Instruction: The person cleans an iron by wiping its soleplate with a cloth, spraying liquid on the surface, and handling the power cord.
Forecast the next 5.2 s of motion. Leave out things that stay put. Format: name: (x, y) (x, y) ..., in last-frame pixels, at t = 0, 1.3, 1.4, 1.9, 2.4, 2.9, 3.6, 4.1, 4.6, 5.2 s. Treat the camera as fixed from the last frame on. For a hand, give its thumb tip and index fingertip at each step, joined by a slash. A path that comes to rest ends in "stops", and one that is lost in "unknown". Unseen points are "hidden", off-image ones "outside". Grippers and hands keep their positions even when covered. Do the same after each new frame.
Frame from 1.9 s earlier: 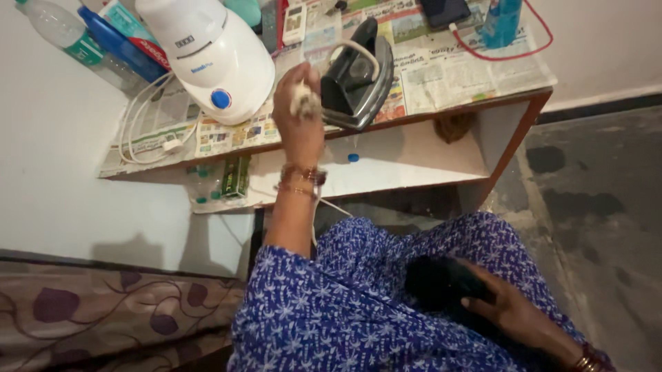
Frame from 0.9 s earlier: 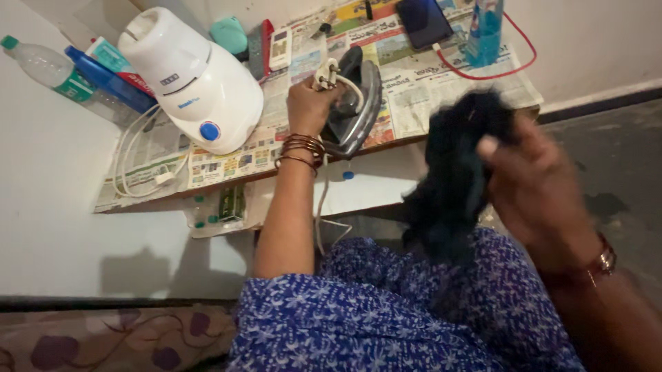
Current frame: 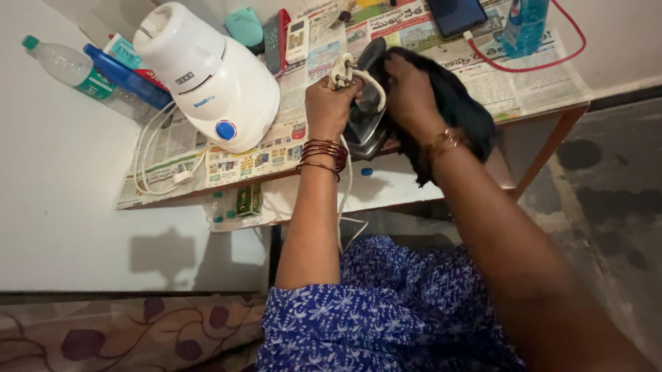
black cloth: (450, 116) (433, 138) stops
blue spray bottle: (524, 23) (524, 23) (525, 9) (528, 68) (455, 140) (446, 114) (444, 101) (445, 112) (440, 147) (428, 191)
right hand: (388, 79)/(386, 62) outside outside (516, 12)/(525, 5) (421, 111)/(424, 102) (405, 84)/(409, 87) (397, 72)/(405, 75) (403, 88)/(403, 89) (407, 121)/(406, 114) (389, 170)/(394, 163)

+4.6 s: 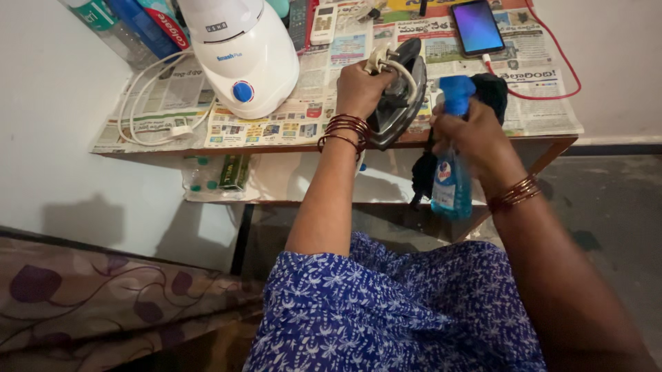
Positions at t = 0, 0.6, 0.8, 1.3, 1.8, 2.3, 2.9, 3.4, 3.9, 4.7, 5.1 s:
black and steel clothes iron: (396, 95) (398, 98) (398, 97) (396, 94) (409, 97) (410, 99) (402, 113) (397, 113) stops
white power cord with plug: (379, 60) (379, 62) (379, 62) (382, 61) (401, 55) (405, 57) (388, 94) (379, 103) stops
blue spray bottle: (452, 153) (430, 192) (434, 195) (452, 198) (494, 217) (517, 223) (549, 202) (494, 183) (480, 150) (462, 90) (579, 23)
left hand: (394, 75)/(388, 74) (395, 76)/(387, 74) (396, 77)/(387, 75) (399, 71)/(385, 69) (393, 69)/(390, 66) (395, 69)/(392, 64) (374, 86)/(401, 77) (368, 105)/(398, 81) (370, 104)/(391, 75) (374, 102)/(389, 73) (374, 101)/(391, 73)
right hand: (438, 118)/(437, 112) (409, 162)/(413, 157) (411, 163)/(416, 159) (429, 165)/(435, 156) (478, 178)/(477, 168) (500, 180)/(500, 172) (525, 164)/(518, 152) (462, 160)/(462, 156) (444, 125)/(447, 123) (418, 69)/(432, 83) outside

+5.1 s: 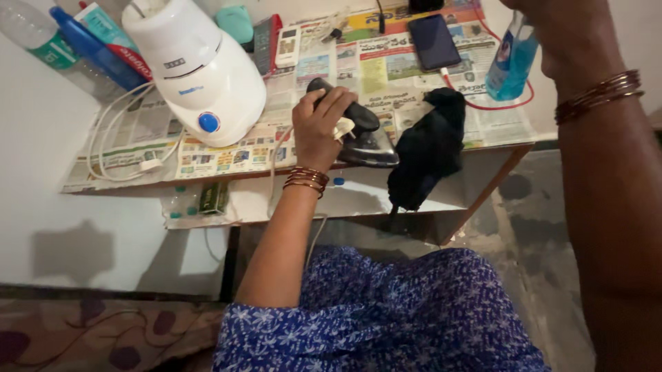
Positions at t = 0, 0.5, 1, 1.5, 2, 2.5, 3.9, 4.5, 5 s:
black and steel clothes iron: (359, 132) (359, 130) (360, 136) (338, 124) (343, 128) (336, 126) (324, 121) (348, 125) (346, 126)
white power cord with plug: (343, 128) (342, 129) (339, 130) (262, 186) (298, 121) (299, 83) (295, 90) (295, 92) (295, 96)
black cloth: (427, 150) (427, 150) (423, 163) (378, 168) (374, 140) (360, 156) (351, 162) (392, 180) (378, 158)
blue spray bottle: (515, 50) (497, 43) (483, 47) stops
left hand: (340, 122)/(353, 96) (340, 124)/(353, 94) (338, 127)/(348, 94) (282, 167)/(271, 158) (323, 116)/(303, 98) (321, 85)/(318, 83) (315, 78)/(313, 78) (316, 81)/(313, 87) (316, 84)/(311, 92)
right hand: (498, 10)/(503, 12) (483, 13)/(494, 6) (431, 114)/(443, 90) (418, 124)/(420, 123) (488, 46)/(493, 50) (336, 95)/(330, 78) (332, 104)/(321, 87) (415, 140)/(414, 110) (389, 147)/(389, 116)

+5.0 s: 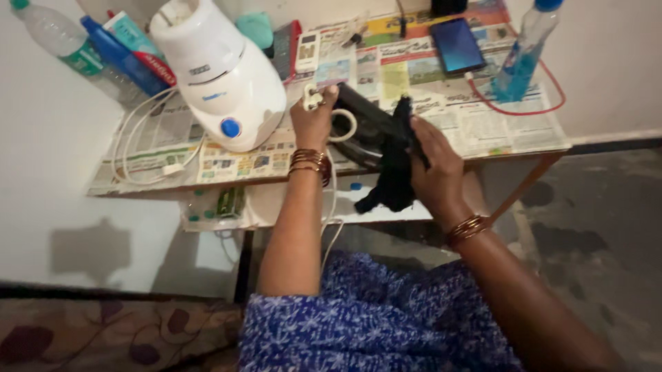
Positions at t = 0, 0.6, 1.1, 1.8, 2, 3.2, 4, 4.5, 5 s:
black and steel clothes iron: (363, 128) (372, 132) (373, 126) (373, 126) (376, 127) (379, 131) (375, 134) (379, 131) (382, 132)
white power cord with plug: (312, 98) (367, 77) (362, 76) (359, 78) (359, 76) stops
black cloth: (396, 160) (394, 161) (396, 159) (396, 159) (392, 158) (391, 169) (383, 184) (376, 179) (362, 191)
blue spray bottle: (524, 54) (524, 54) (521, 51) (517, 65) stops
left hand: (334, 86)/(329, 94) (378, 81)/(364, 73) (371, 74)/(357, 65) (369, 75)/(356, 68) (369, 77)/(358, 70) (364, 72)/(353, 70) (363, 77)/(347, 68) (364, 75)/(353, 69) (365, 77)/(355, 72)
right hand: (407, 149)/(408, 118) (396, 170)/(423, 124) (505, 74)/(528, 49) (538, 100)/(536, 91) (390, 162)/(407, 125) (393, 134)/(392, 117) (394, 175)/(384, 151) (382, 183)/(372, 156) (372, 183)/(363, 159)

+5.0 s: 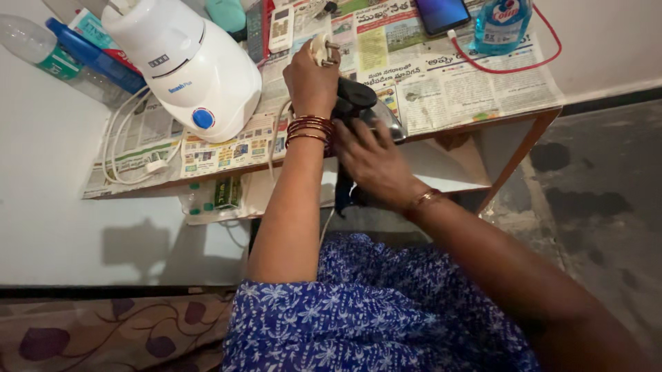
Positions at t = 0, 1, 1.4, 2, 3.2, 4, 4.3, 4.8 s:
black and steel clothes iron: (358, 106) (353, 108) (354, 105) (366, 104) (360, 103) (352, 118) (352, 117) (341, 129)
white power cord with plug: (323, 50) (322, 54) (325, 49) (335, 47) (330, 51) (331, 64) (324, 60) (321, 70)
black cloth: (346, 170) (382, 138) (387, 152) (349, 185) (369, 122) (429, 142) (456, 135) (362, 113)
left hand: (334, 49)/(324, 44) (338, 48)/(324, 47) (340, 47)/(323, 39) (348, 44)/(325, 34) (345, 49)/(332, 47) (351, 59)/(331, 61) (355, 61)/(329, 48) (343, 79)/(323, 44)
right hand: (351, 162)/(339, 138) (384, 96)/(380, 79) (406, 152)/(388, 134) (340, 169)/(326, 145) (385, 157)/(366, 135) (441, 139)/(431, 118) (470, 117)/(479, 91) (366, 147)/(368, 113)

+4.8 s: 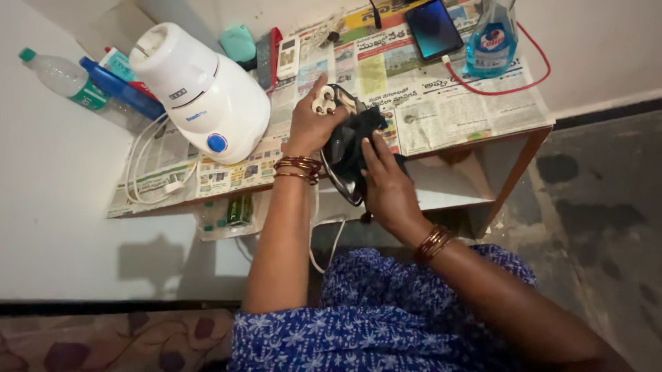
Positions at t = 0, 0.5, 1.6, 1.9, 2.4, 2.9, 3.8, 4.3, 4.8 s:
black cloth: (364, 139) (393, 166) (383, 139) (376, 172) (377, 192) (382, 170) (392, 153) (397, 180) (391, 164)
left hand: (345, 109)/(326, 76) (351, 109)/(325, 78) (351, 98)/(330, 87) (350, 97)/(323, 81) (351, 94)/(326, 83) (354, 87)/(339, 95) (351, 94)/(338, 96) (351, 89)/(335, 97) (349, 91)/(327, 89)
right hand: (366, 173)/(368, 142) (366, 114)/(358, 99) (370, 106)/(368, 101) (380, 156)/(379, 148) (379, 161)/(372, 143) (346, 122)/(359, 100) (385, 112)/(398, 94) (352, 130)/(346, 116) (343, 124)/(352, 100)

